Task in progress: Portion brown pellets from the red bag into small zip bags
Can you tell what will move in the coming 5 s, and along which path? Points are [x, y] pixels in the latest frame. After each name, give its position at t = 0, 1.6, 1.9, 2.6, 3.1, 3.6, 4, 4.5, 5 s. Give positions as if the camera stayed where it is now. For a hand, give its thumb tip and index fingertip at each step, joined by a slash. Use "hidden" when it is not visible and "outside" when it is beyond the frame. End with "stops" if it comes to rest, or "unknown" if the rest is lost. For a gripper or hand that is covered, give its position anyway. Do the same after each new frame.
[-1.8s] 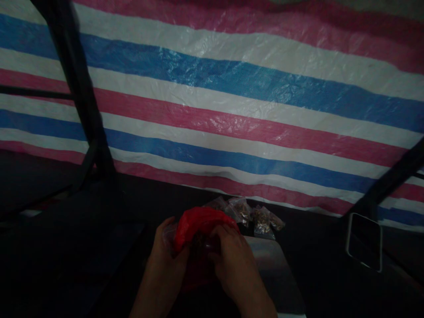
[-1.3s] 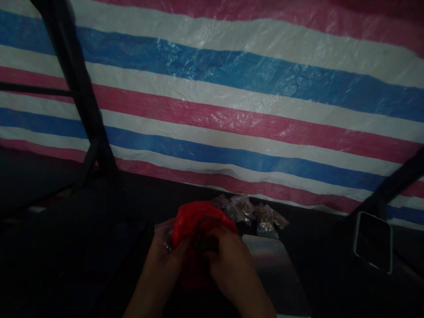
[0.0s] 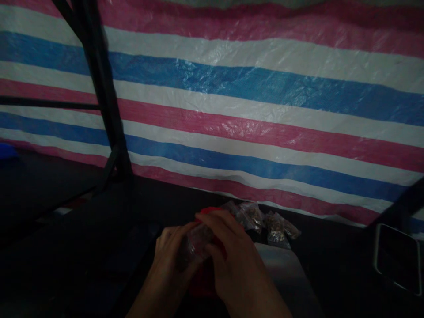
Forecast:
red plastic bag: [205, 276] [209, 243] [210, 244] [213, 241] [220, 242] [214, 258] [224, 229] stops
small clear zip bag: [191, 247] [172, 252] [172, 246] [171, 247] [185, 248] [183, 249] [188, 253] [183, 250] [174, 248]
small clear plastic scoop cup: [201, 237] [220, 246] [221, 247] [225, 248] [230, 238] [214, 237] [197, 245] [190, 242] [189, 236]
left hand: [198, 249]/[196, 229] [195, 247]/[190, 242] [199, 241]/[194, 237] [198, 240]/[198, 237] [202, 241]/[196, 227] [204, 242]/[197, 228] [199, 249]/[195, 231] [202, 244]/[198, 233] [198, 239]/[191, 235]
right hand: [216, 247]/[192, 219] [232, 255]/[212, 240] [237, 262]/[215, 241] [228, 265]/[212, 248] [235, 246]/[223, 231] [219, 244]/[209, 230] [208, 252]/[182, 238] [200, 245]/[170, 233] [205, 238]/[183, 227]

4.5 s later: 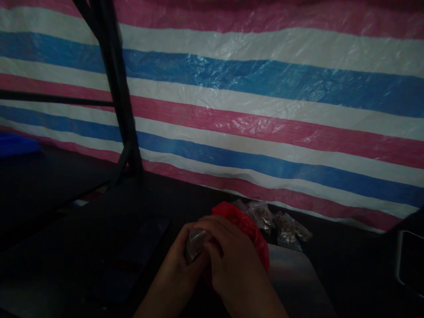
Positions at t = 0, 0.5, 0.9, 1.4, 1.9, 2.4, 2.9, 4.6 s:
red plastic bag: [240, 230] [240, 230] [220, 245] [220, 246] [229, 252] [227, 244] [229, 250] [226, 259]
small clear zip bag: [194, 246] [186, 242] [187, 251] [180, 246] [193, 252] [191, 254] [195, 259] hidden
small clear plastic scoop cup: [201, 238] [201, 232] [238, 245] [244, 271] [239, 277] [236, 272] [232, 267] [241, 271]
left hand: [212, 241]/[208, 229] [209, 236]/[202, 231] [215, 245]/[192, 240] [194, 245]/[184, 236] [203, 241]/[197, 240] [207, 244]/[198, 239] [202, 244]/[199, 239] unknown
right hand: [211, 242]/[183, 228] [216, 234]/[195, 223] [250, 247]/[229, 237] [262, 279]/[234, 262] [248, 281]/[228, 275] [232, 255]/[212, 243] [244, 281]/[214, 267] [250, 285]/[231, 266]

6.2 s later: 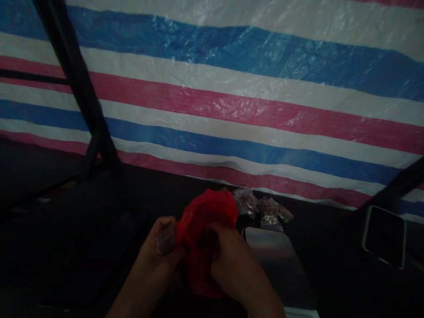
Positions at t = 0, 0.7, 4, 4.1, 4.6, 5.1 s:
small clear zip bag: [166, 241] [165, 251] [159, 241] [158, 241] [149, 240] [150, 233]
small clear plastic scoop cup: hidden hidden [219, 233] [219, 234] [217, 238] [214, 243]
left hand: [190, 244]/[180, 227] [191, 243]/[166, 238] [182, 247]/[172, 233] [183, 247]/[172, 232] [182, 243]/[175, 235] [182, 238]/[170, 228]
right hand: [218, 258]/[200, 233] [224, 256]/[205, 238] [224, 249]/[207, 228] [227, 253]/[209, 230] [221, 262]/[201, 241] [218, 257]/[200, 236]

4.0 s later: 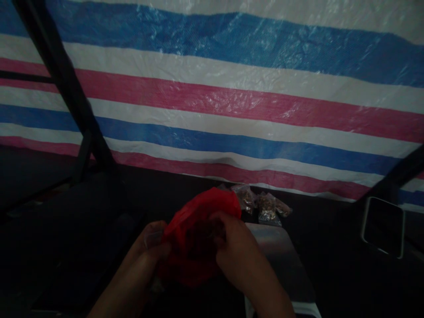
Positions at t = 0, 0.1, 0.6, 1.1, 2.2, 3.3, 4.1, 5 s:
red plastic bag: [197, 235] [199, 235] [195, 229] [194, 230] [192, 206] [192, 206] [187, 236] [189, 254]
small clear zip bag: [154, 240] [152, 240] [142, 239] [143, 232] [174, 243] [161, 234] hidden [269, 256]
small clear plastic scoop cup: [216, 230] [216, 231] [213, 235] [211, 240] [184, 237] hidden hidden hidden
left hand: [177, 245]/[167, 232] [178, 245]/[167, 231] [176, 241]/[170, 233] [176, 236]/[164, 226] [188, 238]/[184, 229] [178, 236]/[145, 211] [180, 252]/[202, 229] [170, 257]/[183, 241]
right hand: [221, 246]/[203, 225] [224, 249]/[205, 227] [218, 258]/[198, 238] [215, 254]/[196, 234] [201, 250]/[165, 237] [182, 227]/[175, 227] [225, 238]/[219, 217] [318, 197]/[307, 195]

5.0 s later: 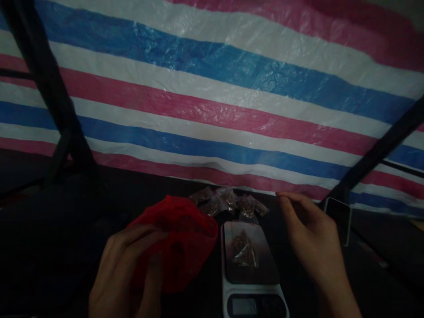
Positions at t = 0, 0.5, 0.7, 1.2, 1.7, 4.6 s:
red plastic bag: [174, 242] [168, 243] [168, 243] [168, 243] [168, 243] [165, 243]
small clear zip bag: [244, 249] [244, 249] [244, 247] [231, 232] [226, 230] [269, 223]
small clear plastic scoop cup: hidden [174, 258] [174, 258] hidden hidden [276, 230]
right hand: [280, 197]/[275, 196] [261, 216]/[254, 213] [249, 223]/[244, 223] [235, 221]/[234, 214] [232, 216]/[237, 205] [273, 229]/[266, 218]

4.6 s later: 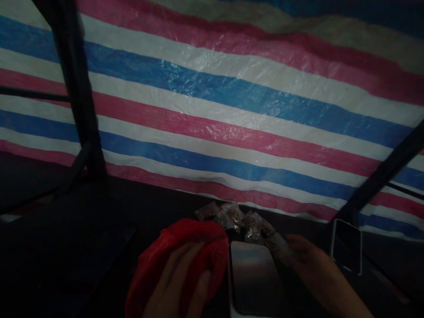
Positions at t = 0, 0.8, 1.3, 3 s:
red plastic bag: [178, 263] [178, 260] [153, 248] [168, 263]
small clear plastic scoop cup: [285, 253] [294, 271] stops
left hand: [187, 266]/[193, 242] [144, 249]/[147, 224] [204, 235]/[205, 216] [217, 272]/[236, 274]
right hand: [282, 252]/[274, 239] [223, 287]/[195, 283] [186, 230]/[180, 206] unknown

